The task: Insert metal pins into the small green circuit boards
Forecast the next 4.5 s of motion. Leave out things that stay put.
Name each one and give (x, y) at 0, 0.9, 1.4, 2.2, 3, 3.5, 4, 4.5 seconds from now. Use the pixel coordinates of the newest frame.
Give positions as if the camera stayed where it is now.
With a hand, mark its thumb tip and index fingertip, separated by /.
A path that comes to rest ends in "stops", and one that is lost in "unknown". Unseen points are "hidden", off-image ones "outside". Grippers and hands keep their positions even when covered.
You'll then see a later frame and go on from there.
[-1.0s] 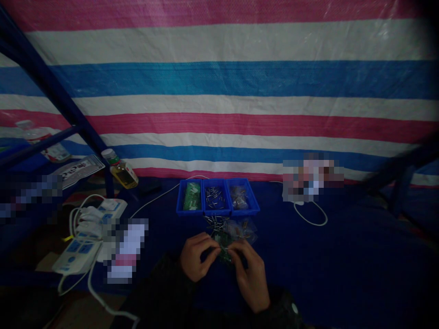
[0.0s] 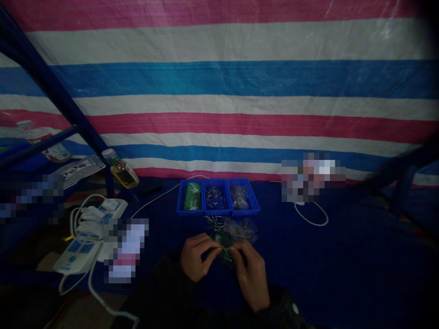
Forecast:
small green circuit board with metal pin: (224, 249) (223, 249) (224, 251) (215, 239) (216, 240) (217, 239) (217, 236) (217, 244)
small clear plastic bag: hidden hidden hidden (232, 230) (232, 229) (231, 229) (233, 229) (220, 239)
left hand: (220, 248)/(223, 251) (220, 249)/(223, 252) (222, 252)/(224, 254) (212, 239)/(213, 243) (212, 238)/(214, 242) (213, 238)/(215, 242) (214, 239)/(216, 231) (219, 246)/(220, 250)
right hand: (234, 248)/(230, 256) (230, 250)/(225, 255) (231, 248)/(229, 263) (239, 226)/(235, 227) (239, 237)/(238, 223) (238, 237)/(235, 229) (245, 237)/(239, 234) (223, 248)/(216, 246)

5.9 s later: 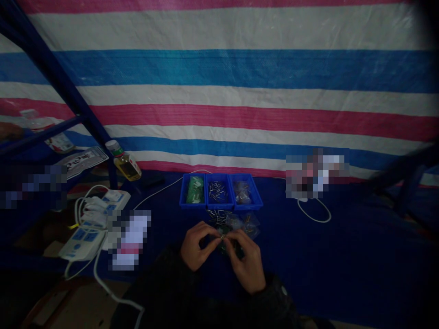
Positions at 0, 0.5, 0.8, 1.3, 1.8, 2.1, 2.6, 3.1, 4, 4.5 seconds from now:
left hand: (221, 239)/(222, 240) (216, 235)/(217, 232) (211, 232)/(223, 231) (217, 236)/(217, 236) (212, 232)/(218, 230) (212, 232)/(222, 233) (217, 236)/(217, 236) (213, 232)/(223, 235) (215, 235)/(221, 235) (217, 235)/(222, 235)
right hand: (228, 239)/(223, 243) (229, 240)/(222, 237) (230, 238)/(223, 231) (226, 240)/(224, 239) (229, 239)/(221, 236) (227, 240)/(222, 236) (226, 240)/(223, 240) (232, 240)/(221, 233) (227, 240)/(225, 239) (233, 240)/(223, 236)

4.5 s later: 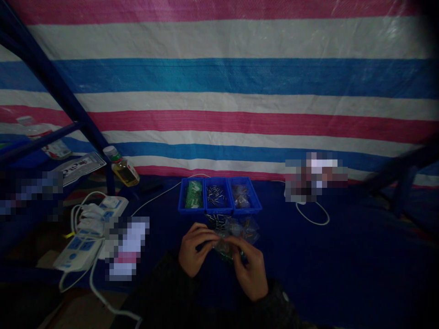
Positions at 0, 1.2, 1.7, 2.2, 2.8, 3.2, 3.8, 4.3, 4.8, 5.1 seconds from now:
left hand: (217, 241)/(222, 240) (211, 237)/(220, 240) (217, 242)/(219, 243) (213, 240)/(224, 241) (219, 244)/(218, 244) (215, 241)/(224, 242) (213, 239)/(223, 239) (218, 244)/(218, 245) (210, 237)/(215, 229) (213, 238)/(221, 236)

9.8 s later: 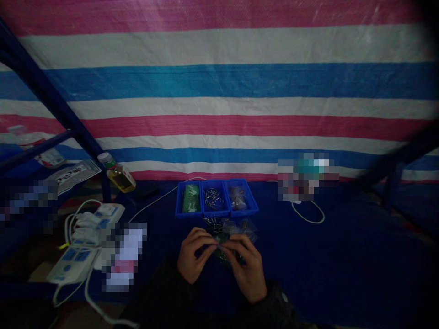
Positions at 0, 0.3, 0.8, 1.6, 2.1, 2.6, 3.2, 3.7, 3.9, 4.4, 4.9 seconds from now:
small green circuit board with metal pin: (219, 243) (218, 242) (217, 243) (219, 244) (218, 242) (219, 241) (236, 200) hidden hidden hidden hidden
small clear plastic bag: (219, 241) (218, 241) (217, 241) (219, 244) (218, 241) (219, 241) (236, 200) hidden hidden hidden hidden
left hand: (215, 246)/(220, 245) (214, 245)/(218, 246) (211, 243)/(213, 241) (214, 245)/(221, 244) (214, 246)/(215, 247) (212, 243)/(218, 244) (233, 203)/(238, 200) (212, 221)/(215, 221) (215, 228)/(213, 230) (215, 227)/(212, 232) (213, 228)/(210, 234)
right hand: (226, 248)/(221, 249) (224, 248)/(219, 249) (223, 248)/(219, 250) (228, 248)/(221, 248) (225, 248)/(221, 250) (228, 246)/(230, 238) (243, 240)/(241, 238) (247, 241)/(244, 241) (244, 241)/(241, 243) stops

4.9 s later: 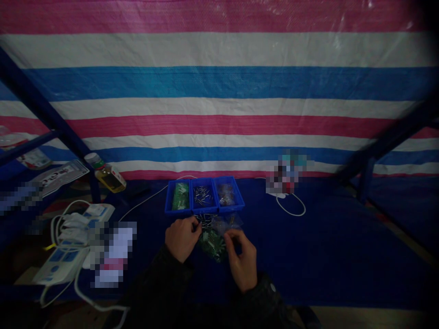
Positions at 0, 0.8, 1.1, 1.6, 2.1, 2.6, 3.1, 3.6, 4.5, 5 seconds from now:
thin metal pin: (200, 226) (212, 235) (214, 237) (217, 236) (213, 241) (212, 240) (211, 240) stops
small green circuit board: (224, 236) (214, 237) (217, 238) (220, 238) (215, 242) stops
left hand: (201, 224)/(198, 231) (211, 239)/(211, 248) (212, 241)/(212, 250) (217, 240)/(216, 244) (212, 243)/(216, 242) (211, 243)/(213, 246) (209, 242)/(211, 247) (209, 242)/(212, 248) (206, 239)/(202, 254) (206, 239)/(202, 254)
right hand: (227, 236)/(224, 238) (218, 245)/(210, 236) (217, 245)/(211, 238) (221, 243)/(215, 241) (219, 244)/(211, 243) (218, 242)/(211, 244) (217, 243)/(213, 242) (218, 241)/(214, 246) (216, 244)/(214, 252) (215, 244)/(215, 253)

